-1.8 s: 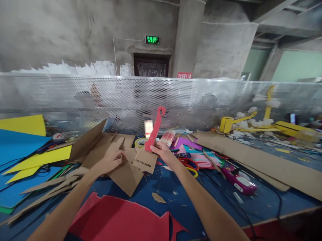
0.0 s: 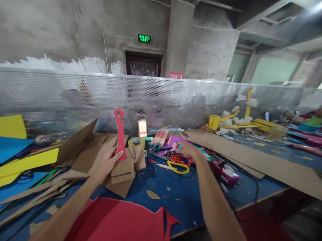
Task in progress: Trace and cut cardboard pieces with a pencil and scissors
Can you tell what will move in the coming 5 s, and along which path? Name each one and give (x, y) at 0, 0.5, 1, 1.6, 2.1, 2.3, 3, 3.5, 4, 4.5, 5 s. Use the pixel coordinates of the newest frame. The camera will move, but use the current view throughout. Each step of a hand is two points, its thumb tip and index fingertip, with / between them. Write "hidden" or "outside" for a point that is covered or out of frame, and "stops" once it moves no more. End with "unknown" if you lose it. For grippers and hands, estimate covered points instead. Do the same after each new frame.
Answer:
red hook-shaped cutout with cardboard base: (121, 146) (122, 147) (122, 147) (115, 142) (112, 141) (107, 143) (109, 144) (108, 144) (105, 144) (105, 144) (102, 144)
blue hot glue gun: (172, 153) (174, 153) (175, 147) (173, 132) (152, 146) (148, 151) (150, 148) (146, 151) (143, 156) stops
left hand: (124, 151)/(125, 151) (124, 152)/(126, 152) (124, 152)/(126, 151) (120, 149)/(120, 146) (119, 148)/(118, 147) (119, 147)/(116, 147) (122, 148)/(120, 148) (121, 148)/(118, 148) (119, 147)/(116, 147) (119, 146)/(115, 147) (116, 146)/(112, 146)
right hand: (178, 152)/(177, 149) (178, 155)/(178, 150) (178, 151)/(178, 147) (168, 137)/(170, 137) (148, 150)/(148, 155) (144, 154)/(143, 155) (145, 150)/(147, 152) (142, 154)/(146, 156) (139, 159)/(143, 161) stops

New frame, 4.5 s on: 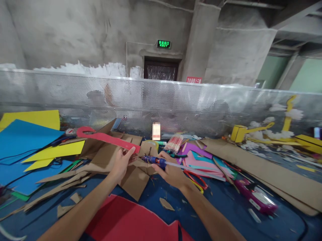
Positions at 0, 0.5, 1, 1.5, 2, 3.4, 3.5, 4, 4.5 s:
blue hot glue gun: (158, 161) (159, 160) (166, 154) (165, 154) (167, 153) (162, 156) (160, 158) (161, 160) (167, 152)
right hand: (154, 165)/(157, 165) (155, 164)/(159, 167) (161, 155)/(164, 155) (161, 155)/(164, 155) (162, 154)/(164, 153) (158, 158)/(162, 161) (157, 160)/(160, 163) (157, 162)/(160, 163) (163, 154)/(164, 153)

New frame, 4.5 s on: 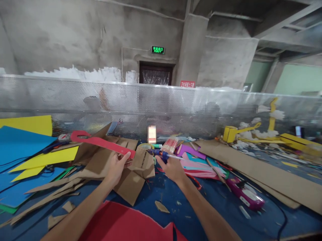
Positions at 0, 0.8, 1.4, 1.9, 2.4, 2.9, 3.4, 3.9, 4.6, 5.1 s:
blue hot glue gun: (162, 155) (160, 156) (160, 156) (161, 155) (158, 158) (158, 158) (156, 160) (163, 154) (160, 157) (158, 157)
right hand: (158, 157)/(159, 156) (156, 158)/(157, 158) (156, 158)/(157, 159) (157, 157)/(158, 156) (154, 160)/(156, 162) (155, 160)/(157, 162) (153, 162)/(156, 164) (158, 156)/(159, 156) (155, 160)/(157, 163) (154, 159)/(157, 162)

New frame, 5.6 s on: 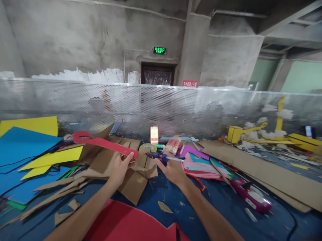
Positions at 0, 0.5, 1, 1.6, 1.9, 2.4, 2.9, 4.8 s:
red hook-shaped cutout with cardboard base: (121, 149) (118, 148) (118, 148) (116, 148) (117, 147) (119, 145) (127, 145) (120, 145)
rectangular brown cardboard piece: (132, 185) (132, 185) (132, 185) (132, 185) (132, 185) (132, 185) (132, 185) (165, 159)
blue hot glue gun: (161, 157) (161, 156) (156, 161) (162, 155) (165, 150) (178, 146) (188, 159) (186, 161)
left hand: (133, 153)/(130, 153) (131, 152)/(127, 151) (131, 152)/(128, 152) (129, 151)/(125, 151) (128, 150)/(124, 151) (130, 149)/(128, 149) (134, 155)/(134, 150) (128, 149)/(126, 148)
right hand: (157, 159)/(159, 160) (157, 159)/(160, 160) (153, 163)/(156, 165) (158, 157)/(160, 160) (166, 150)/(161, 159) (174, 155)/(176, 156) (186, 163)/(193, 166) (164, 154)/(163, 152)

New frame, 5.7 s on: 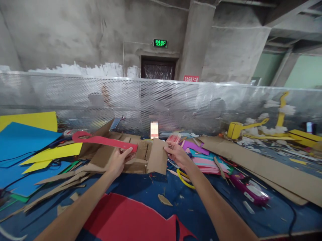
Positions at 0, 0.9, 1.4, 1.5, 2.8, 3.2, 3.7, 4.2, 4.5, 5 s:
red hook-shaped cutout with cardboard base: (120, 144) (131, 142) (130, 141) (130, 140) (122, 142) (124, 143) stops
rectangular brown cardboard piece: (157, 157) (157, 150) (150, 160) (150, 159) (147, 163) stops
left hand: (132, 149)/(128, 147) (134, 149)/(135, 152) (133, 149)/(135, 151) (133, 148)/(135, 149) (132, 147)/(129, 145) (135, 148)/(131, 146) stops
right hand: (164, 149)/(164, 145) (164, 149)/(163, 144) (158, 158)/(158, 152) (158, 158)/(157, 151) (155, 154)/(158, 150) (158, 151)/(162, 148) stops

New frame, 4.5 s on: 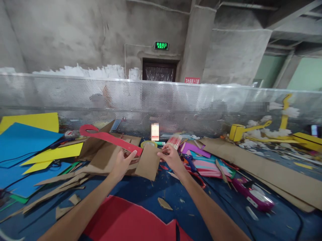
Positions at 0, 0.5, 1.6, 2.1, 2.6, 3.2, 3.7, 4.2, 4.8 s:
rectangular brown cardboard piece: (148, 163) (148, 163) (147, 162) (143, 159) (144, 160) (144, 162) (145, 165) stops
blue hot glue gun: (189, 159) (189, 159) (189, 159) (188, 157) (185, 143) (162, 151) (156, 154) stops
right hand: (158, 153)/(163, 150) (158, 153)/(163, 150) (158, 149)/(162, 149) (189, 164)/(193, 161) (179, 149)/(181, 147) (157, 154)/(154, 156) (153, 156)/(152, 153) (151, 156)/(151, 153) (152, 158)/(152, 157)

